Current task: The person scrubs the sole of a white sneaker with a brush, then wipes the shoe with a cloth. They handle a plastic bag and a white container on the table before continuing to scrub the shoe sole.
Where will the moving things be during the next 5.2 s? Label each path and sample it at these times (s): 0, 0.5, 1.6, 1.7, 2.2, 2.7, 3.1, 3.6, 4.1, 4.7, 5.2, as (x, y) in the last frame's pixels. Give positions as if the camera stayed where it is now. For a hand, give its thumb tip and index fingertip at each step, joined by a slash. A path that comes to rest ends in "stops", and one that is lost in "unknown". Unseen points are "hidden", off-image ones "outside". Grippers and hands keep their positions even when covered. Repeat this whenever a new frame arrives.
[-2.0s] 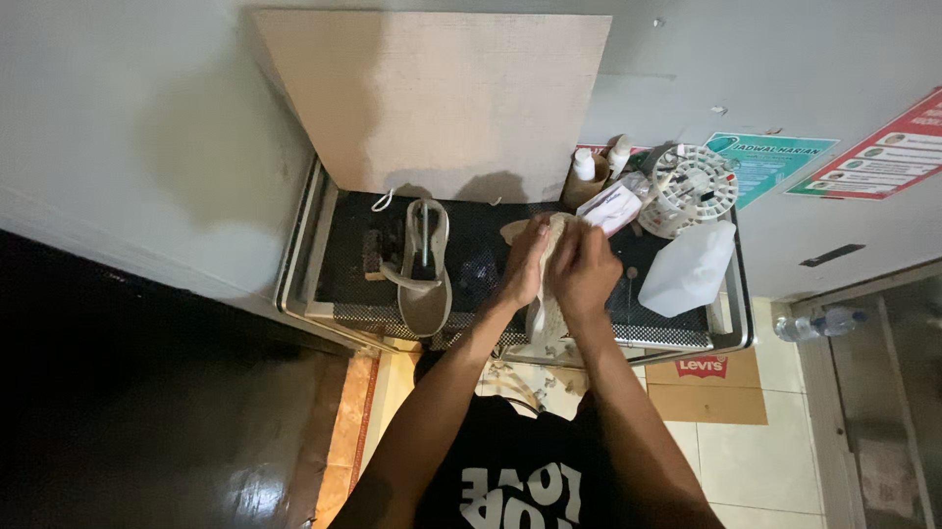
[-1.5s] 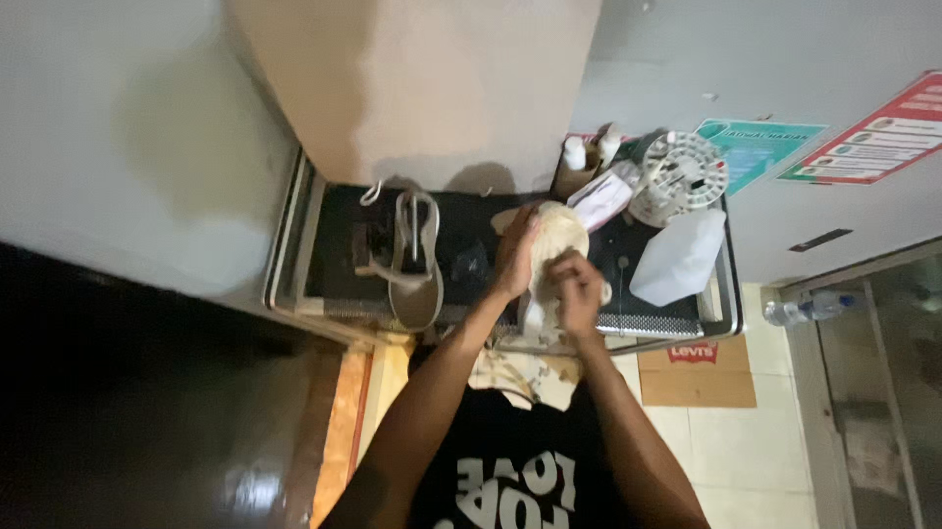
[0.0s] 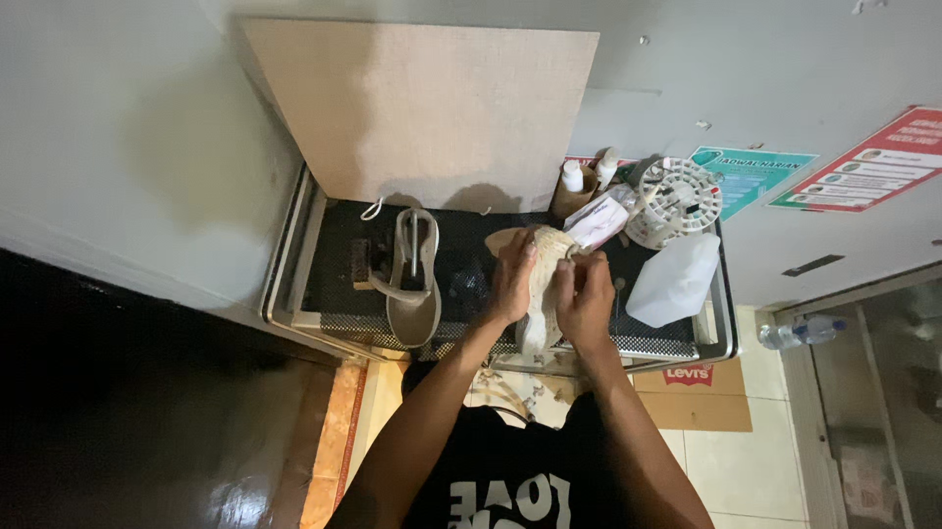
beige shoe with white sole: (543, 287) (541, 287) (544, 296) (548, 299) (513, 248) (508, 259) (505, 269) (482, 267) (488, 262) stops
soiled cotton wad: (571, 254) hidden hidden hidden hidden (536, 304) (536, 304) (536, 304) (531, 294) (525, 283) (535, 368)
left hand: (528, 244)/(548, 231) (532, 248)/(543, 238) (558, 272)/(550, 241) (560, 279)/(545, 242) (525, 227)/(511, 200) (516, 241)/(497, 207) (509, 253)/(486, 217) (484, 249)/(460, 222) (501, 238)/(482, 207) (492, 240)/(470, 210) (501, 240)/(480, 208)
right hand: (566, 262)/(573, 260) (562, 256)/(568, 243) (572, 231)/(558, 234) (614, 225)/(585, 236) (560, 250)/(554, 247) (599, 221)/(601, 231) (596, 230)/(604, 233) (514, 336)/(510, 320) (532, 302)/(523, 291) (534, 295)/(521, 284) (542, 353)/(530, 352)

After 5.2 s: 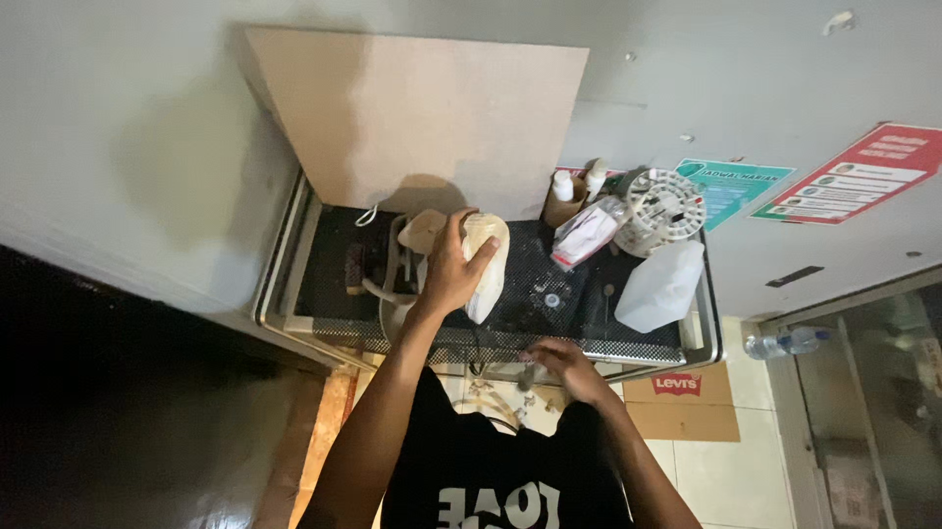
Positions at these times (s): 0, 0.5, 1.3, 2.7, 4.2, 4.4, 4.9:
beige shoe with white sole: (481, 266) (518, 238) (501, 270) (484, 273) stops
plastic bag of cotton pads: (587, 232) (587, 225) (592, 236) (606, 259) (635, 231) stops
white plastic jug: (659, 287) (659, 287) (659, 287) (659, 287) (659, 287) (659, 287) (679, 285)
clean white cotton pad: hidden hidden hidden hidden (616, 316) (635, 314) (684, 321)
left hand: (495, 242)/(474, 212) (512, 228)/(485, 202) (496, 299)/(485, 245) (582, 289)/(563, 262) (602, 300)/(613, 309) (610, 287)/(611, 303) (658, 281)/(687, 308)
right hand: (534, 355)/(522, 355) (587, 232)/(595, 237) (596, 236)/(592, 229) (609, 237)/(612, 233) (635, 313)/(618, 317) (636, 319)/(647, 289) (718, 319)/(720, 295)

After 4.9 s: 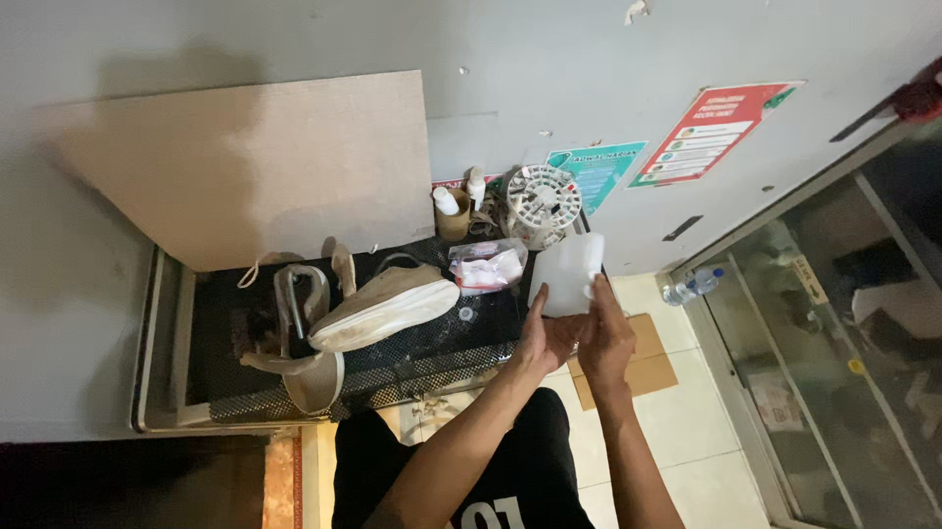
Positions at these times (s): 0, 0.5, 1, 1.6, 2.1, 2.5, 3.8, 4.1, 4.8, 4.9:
white plastic jug: (567, 275) (568, 260) (533, 266) (521, 268) (534, 264) (546, 265) (572, 290) (547, 283) (567, 286) (567, 286)
clean white cotton pad: (574, 312) (621, 308) (580, 313) (570, 315) (595, 304) (604, 307) hidden hidden (614, 293) (594, 290)
left hand: (545, 278)/(576, 296) (589, 281)/(531, 262) (560, 289)/(492, 271) (545, 290)/(490, 271) (531, 279)/(524, 279) (547, 283)/(524, 275) (554, 297)/(607, 309) (528, 291)/(575, 300) (559, 307)/(584, 331) (557, 309)/(577, 330)
right hand: (599, 304)/(594, 281) (629, 314)/(650, 298) (589, 314)/(594, 300) (576, 312)/(578, 301) (605, 310)/(608, 292) (614, 314)/(618, 296) (603, 323)/(601, 296) (578, 317)/(570, 293) (629, 302)/(628, 284) (610, 294)/(609, 279)

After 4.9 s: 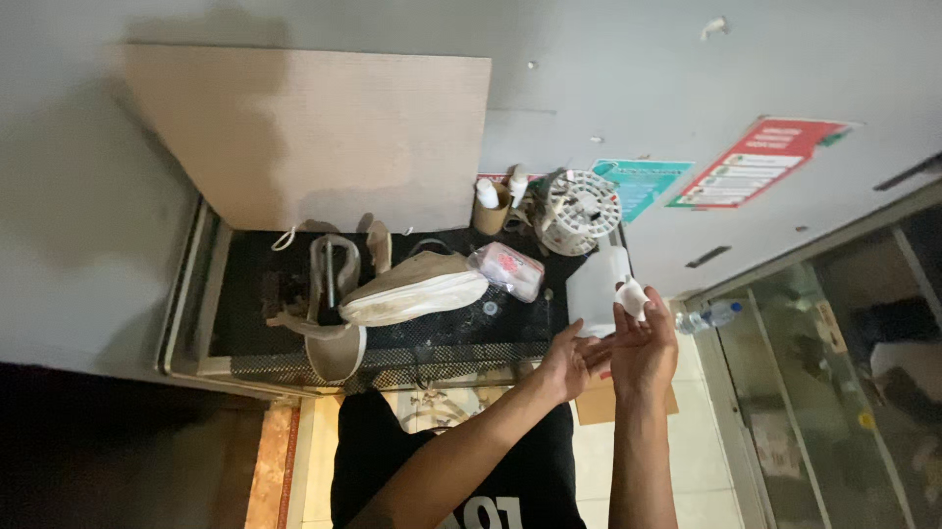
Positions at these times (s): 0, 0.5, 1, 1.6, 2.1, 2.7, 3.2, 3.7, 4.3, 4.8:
beige shoe with white sole: (415, 289) (410, 293) (393, 287) (457, 319) (472, 308) (431, 284) (438, 297) (430, 312) stops
clean white cotton pad: (631, 298) (508, 307) (509, 298) (483, 263) (470, 299) (470, 246) (452, 282) (450, 272) (442, 289) (445, 297)
left hand: (585, 314)/(600, 338) (393, 294)/(367, 264) (420, 260)/(395, 213) (449, 246)/(449, 226) (432, 244)/(443, 231) (445, 253)/(449, 235) (431, 272)/(440, 268) (418, 298)/(431, 295) (415, 307)/(427, 304) (421, 302)/(431, 301)
right hand: (648, 305)/(647, 290) (510, 305)/(514, 295) (507, 301)/(513, 293) (483, 292)/(474, 271) (478, 318)/(474, 298) (474, 263)/(469, 263) (448, 290)/(451, 289) (457, 273)/(451, 283) (451, 295)/(449, 293) (444, 295)/(444, 312)

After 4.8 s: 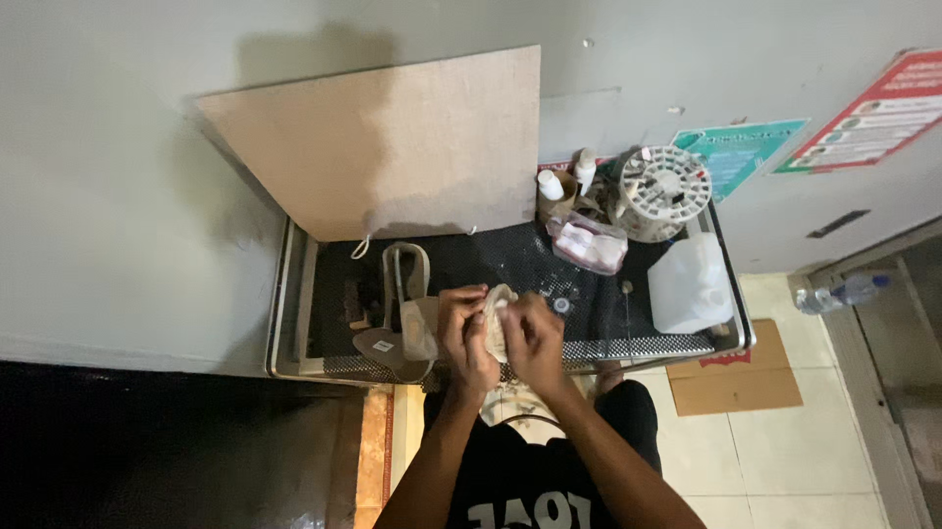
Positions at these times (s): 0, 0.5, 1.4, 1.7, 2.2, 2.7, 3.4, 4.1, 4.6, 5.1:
clean white cotton pad: (502, 307) (499, 303) (506, 314) (502, 310) (502, 282) (496, 303) (505, 294) (509, 278) (508, 295) (503, 280)
left hand: (476, 316)/(487, 314) (471, 318)/(483, 315) (466, 322)/(484, 320) (462, 321)/(478, 317) (465, 312)/(479, 310) (452, 317)/(486, 297) (460, 308)/(485, 292) (473, 290)/(480, 293) (471, 290)/(480, 295) (466, 303)/(472, 309)
right hand: (501, 305)/(502, 322) (499, 304)/(499, 320) (495, 312)/(499, 328) (491, 315)/(497, 331) (507, 280)/(508, 296) (499, 309)/(502, 320) (507, 299)/(507, 305) (513, 281)/(519, 278) (513, 296)/(505, 298) (506, 284)/(503, 296)

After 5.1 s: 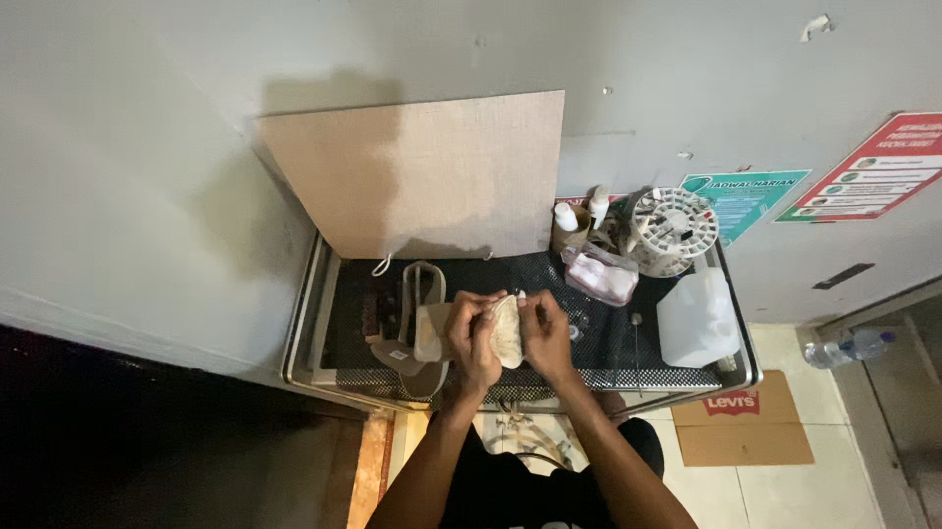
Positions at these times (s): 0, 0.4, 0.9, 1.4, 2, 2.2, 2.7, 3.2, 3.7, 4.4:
beige shoe with white sole: (503, 331) (495, 326) (501, 323) (499, 322) (508, 322) (508, 321) (505, 317) (511, 315) stops
left hand: (488, 310)/(493, 317) (480, 305)/(490, 309) (489, 302)/(498, 307) (481, 300)/(489, 310) (499, 303)/(502, 307) (499, 301)/(504, 303) (497, 295)/(500, 299) (507, 292)/(509, 295) (508, 288)/(511, 290) (516, 285)/(517, 288)
right hand: (524, 299)/(521, 310) (513, 309)/(516, 318) (529, 297)/(527, 301) (526, 302)/(523, 308) (529, 296)/(530, 300) (524, 310)/(526, 315) (530, 292)/(527, 298) (536, 298)/(536, 307) (535, 281)/(534, 283) (545, 277)/(543, 280)

